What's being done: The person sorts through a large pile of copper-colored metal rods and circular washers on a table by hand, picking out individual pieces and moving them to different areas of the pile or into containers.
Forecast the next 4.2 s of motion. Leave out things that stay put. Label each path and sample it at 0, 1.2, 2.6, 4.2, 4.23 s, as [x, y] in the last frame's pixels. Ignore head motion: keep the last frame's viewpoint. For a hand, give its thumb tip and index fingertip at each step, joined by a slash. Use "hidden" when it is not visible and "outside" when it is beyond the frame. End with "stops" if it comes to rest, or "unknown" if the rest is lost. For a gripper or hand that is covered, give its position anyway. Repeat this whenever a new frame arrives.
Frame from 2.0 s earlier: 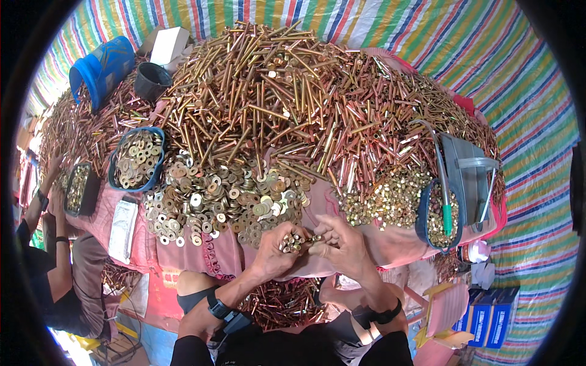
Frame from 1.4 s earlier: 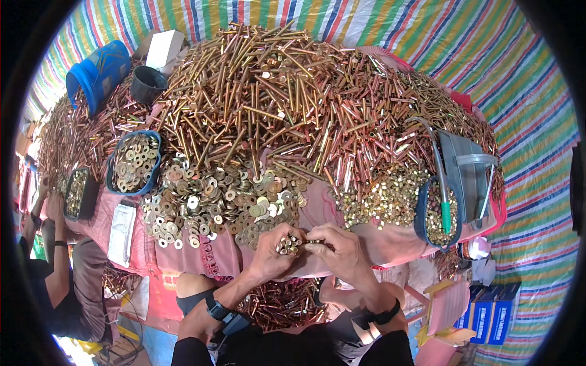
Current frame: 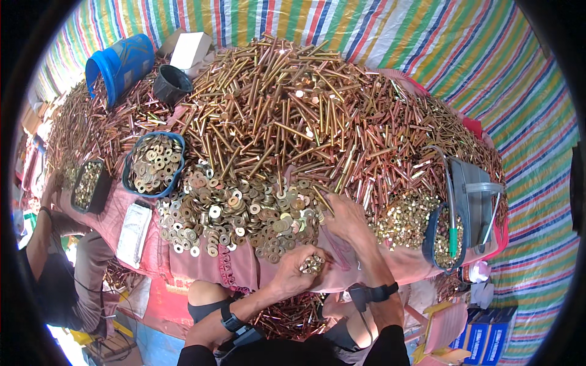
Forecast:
bundle of copper-colored rods: [311, 265] [310, 264] [301, 250] [305, 258] [305, 258]
long brass-colored rod: [323, 199] [329, 239] hidden hidden hidden
left hand: [319, 271]/[324, 262] [321, 271]/[322, 262] [317, 253]/[313, 241] [318, 262]/[315, 252] [318, 261]/[315, 252]
right hand: [327, 212]/[331, 200] [343, 234]/[337, 225] [329, 250]/[324, 244] [342, 230]/[340, 233] [342, 236]/[340, 240]

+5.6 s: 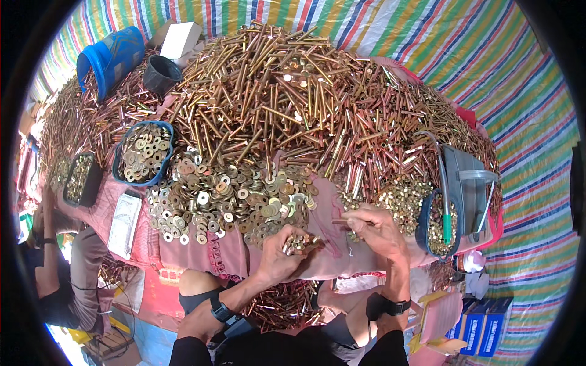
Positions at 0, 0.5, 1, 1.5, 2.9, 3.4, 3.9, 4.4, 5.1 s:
short copper-colored rod: [342, 221] [332, 229] hidden hidden hidden hidden hidden hidden hidden
right hand: [349, 226]/[345, 217] [321, 239]/[327, 209] [313, 246]/[307, 225] [339, 192]/[341, 187] [342, 191]/[342, 185] [337, 193]/[338, 188] [333, 233]/[324, 221] [322, 244]/[321, 232] [316, 249]/[321, 232]

